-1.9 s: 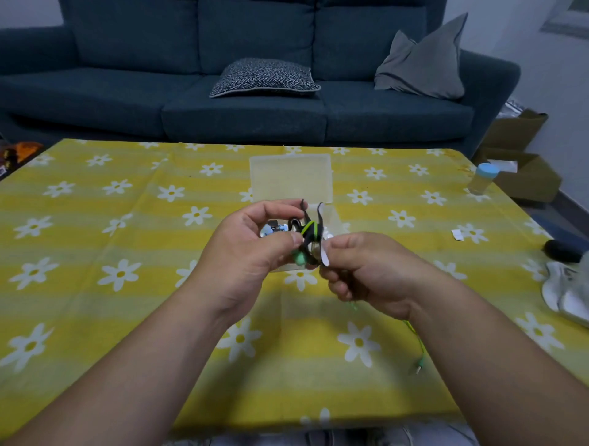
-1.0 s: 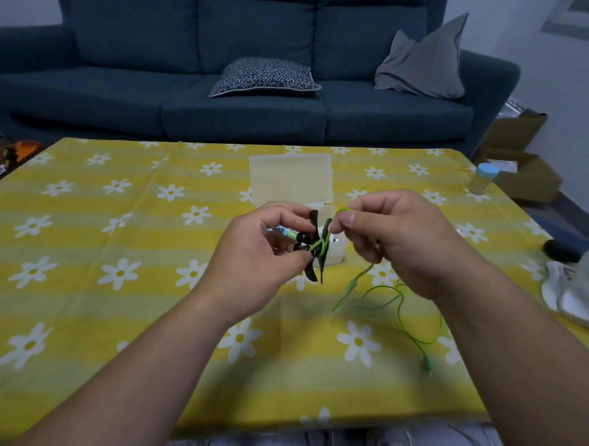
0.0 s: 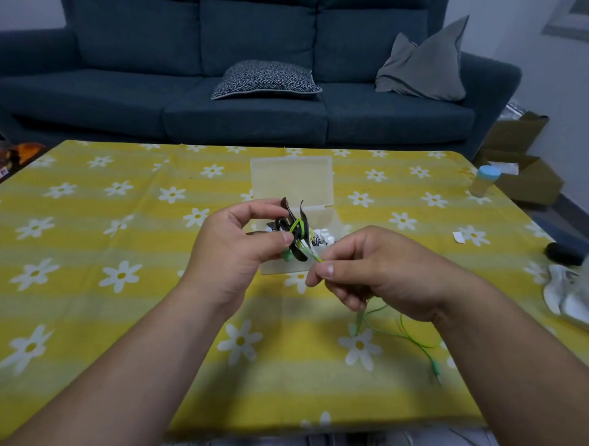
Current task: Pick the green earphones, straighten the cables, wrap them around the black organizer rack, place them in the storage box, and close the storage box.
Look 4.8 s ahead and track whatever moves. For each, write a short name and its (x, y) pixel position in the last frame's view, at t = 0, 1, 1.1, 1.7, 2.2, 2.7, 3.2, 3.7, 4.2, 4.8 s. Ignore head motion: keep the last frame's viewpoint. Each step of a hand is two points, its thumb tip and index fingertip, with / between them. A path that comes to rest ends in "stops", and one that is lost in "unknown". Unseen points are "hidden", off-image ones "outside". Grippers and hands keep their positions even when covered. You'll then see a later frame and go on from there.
black and white cable organizer rack: (295, 229) (322, 249) (313, 237) (284, 225) (316, 263) (329, 251) (290, 226) (311, 253) (314, 233) (289, 226)
green earphones: (298, 232) (320, 250) (310, 238) (287, 228) (319, 266) (328, 250) (293, 227) (316, 253) (315, 234) (294, 228)
left hand: (291, 239)/(288, 218) (308, 261)/(317, 234) (298, 248)/(303, 222) (284, 229)/(276, 210) (309, 270)/(319, 252) (313, 264)/(324, 237) (287, 232)/(285, 210) (310, 264)/(314, 240) (303, 245)/(309, 216) (288, 232)/(287, 208)
right hand: (317, 269)/(313, 287) (324, 247)/(327, 258) (316, 247)/(316, 260) (301, 256)/(291, 273) (331, 234)/(334, 240) (331, 249)/(333, 255) (305, 265)/(300, 285) (332, 233)/(333, 251) (321, 236)/(320, 266) (309, 252)/(314, 275)

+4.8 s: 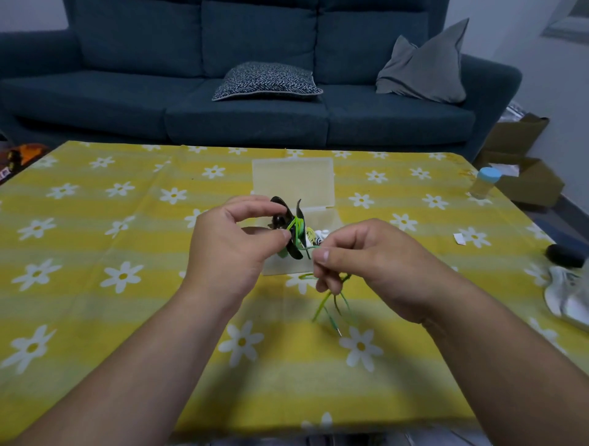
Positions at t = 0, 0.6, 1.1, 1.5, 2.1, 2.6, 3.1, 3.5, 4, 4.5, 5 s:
black and white cable organizer rack: (291, 227) (327, 267) (315, 223) (291, 203) (205, 168) (245, 177) (286, 193) (285, 212) (284, 209) (288, 220) (325, 267)
green earphones: (296, 229) (328, 268) (313, 229) (290, 209) (204, 176) (243, 185) (284, 202) (286, 215) (285, 215) (289, 223) (327, 267)
left hand: (290, 233)/(289, 209) (317, 279)/(327, 251) (312, 247)/(309, 214) (282, 216)/(282, 199) (196, 180)/(190, 170) (232, 192)/(229, 176) (276, 206)/(271, 186) (285, 226)/(272, 204) (283, 226)/(274, 201) (281, 229)/(279, 212) (317, 277)/(320, 255)
right hand: (311, 253)/(316, 276) (340, 225)/(347, 237) (318, 238)/(307, 256) (328, 255)/(310, 253) (446, 252)/(425, 253) (478, 223)/(474, 175) (305, 264)/(286, 236) (307, 245)/(296, 261) (315, 248)/(309, 269) (307, 240)/(306, 263) (344, 208)/(343, 225)

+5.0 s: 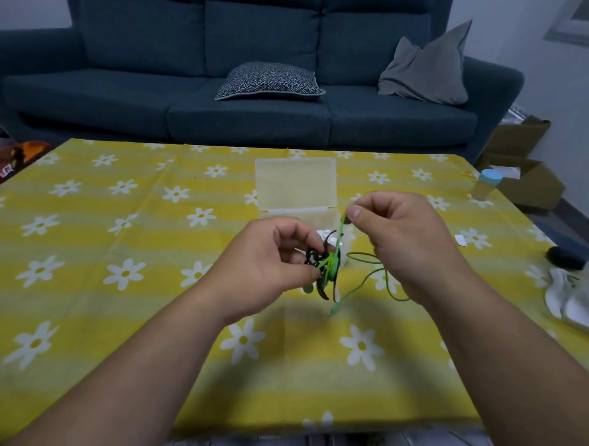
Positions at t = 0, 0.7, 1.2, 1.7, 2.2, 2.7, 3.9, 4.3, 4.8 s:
black and white cable organizer rack: (328, 267) (306, 228) (310, 242) (335, 259) (326, 242) (287, 210) (330, 272) (336, 252) (301, 213)
green earphones: (329, 267) (306, 231) (311, 245) (336, 257) (327, 244) (288, 215) (333, 272) (335, 254) (301, 217)
left hand: (320, 276)/(323, 254) (295, 237)/(296, 220) (301, 251)/(309, 235) (323, 266)/(328, 245) (318, 254)/(317, 230) (278, 218)/(275, 203) (313, 276)/(329, 259) (318, 265)/(326, 241) (292, 224)/(289, 205)
right hand: (347, 208)/(346, 225) (320, 250)/(315, 277) (323, 243)/(326, 264) (345, 213)/(353, 228) (331, 234)/(331, 255) (324, 260)/(311, 268) (346, 231)/(352, 238) (346, 223)/(344, 236) (324, 248)/(312, 265)

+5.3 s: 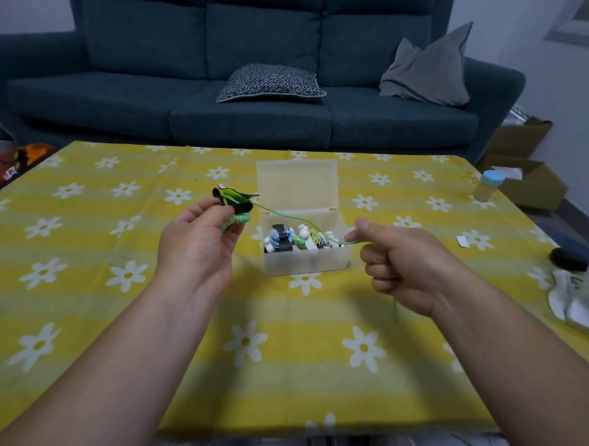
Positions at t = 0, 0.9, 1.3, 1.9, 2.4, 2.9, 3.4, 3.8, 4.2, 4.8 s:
black and white cable organizer rack: (234, 198) (305, 204) (294, 216) (323, 247) (329, 245) (298, 230) (328, 264) (329, 245) (290, 229) (315, 263)
green earphones: (236, 202) (302, 211) (297, 218) (326, 249) (330, 245) (301, 232) (332, 264) (330, 245) (291, 229) (318, 268)
left hand: (232, 207)/(222, 198) (294, 223)/(290, 200) (286, 227)/(285, 208) (307, 257)/(321, 239) (317, 257)/(320, 234) (288, 240)/(292, 222) (314, 269)/(330, 253) (318, 258)/(320, 234) (281, 241)/(281, 221) (307, 270)/(322, 256)
right hand: (353, 225)/(348, 241) (313, 238)/(305, 244) (312, 247)/(305, 272) (347, 209)/(344, 232) (339, 226)/(338, 248) (315, 257)/(309, 283) (338, 223)/(344, 241) (338, 227)/(337, 249) (313, 261)/(304, 285) (323, 248)/(331, 251)

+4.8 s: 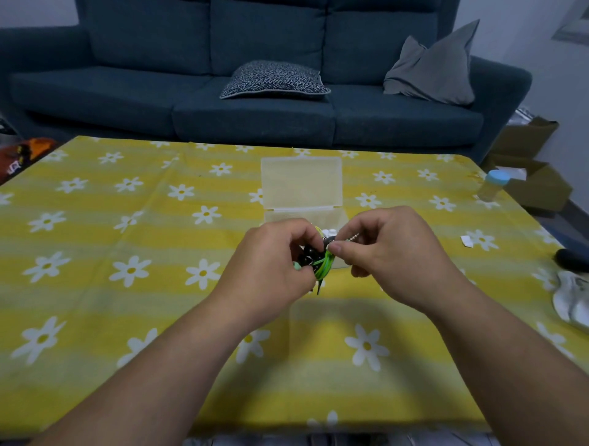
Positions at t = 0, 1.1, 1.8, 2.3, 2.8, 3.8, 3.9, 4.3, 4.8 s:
black and white cable organizer rack: (320, 260) (330, 258) (305, 240) (307, 221) (319, 226) (316, 245) (314, 254) (310, 259) (336, 218)
green earphones: (323, 265) (332, 267) (295, 246) (298, 232) (315, 237) (313, 255) (311, 264) (312, 267) (341, 220)
left hand: (312, 267)/(327, 253) (326, 278)/(332, 238) (316, 245)/(304, 214) (316, 234)/(297, 210) (305, 234)/(296, 207) (305, 255)/(306, 239) (304, 262)/(303, 249) (304, 256)/(297, 246) (270, 212)/(267, 204)
right hand: (329, 246)/(337, 249) (342, 233)/(338, 237) (311, 233)/(297, 222) (313, 235)/(319, 233) (323, 241)/(332, 233) (319, 261)/(336, 246) (317, 270)/(331, 252) (312, 256)/(307, 250) (328, 218)/(339, 210)

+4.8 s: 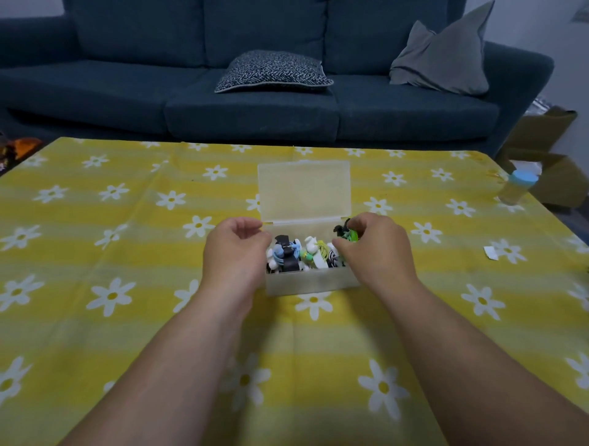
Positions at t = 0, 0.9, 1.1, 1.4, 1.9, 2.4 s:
black and white cable organizer rack: (344, 235) (343, 249) (343, 249) (343, 249) hidden hidden
green earphones: (351, 236) (341, 252) (341, 252) (341, 252) hidden hidden
translucent plastic storage box with hinged lid: (308, 236) (309, 236) (314, 238) (315, 238) (316, 257) (316, 258)
left hand: (267, 231)/(264, 221) (252, 201)/(254, 205) (243, 192)/(251, 198) (237, 188)/(248, 199) (308, 262)/(290, 211) (312, 263)/(288, 217)
right hand: (335, 234)/(348, 224) (352, 221)/(359, 196) (377, 188)/(357, 187) (395, 184)/(358, 198) (327, 248)/(351, 212) (325, 254)/(359, 210)

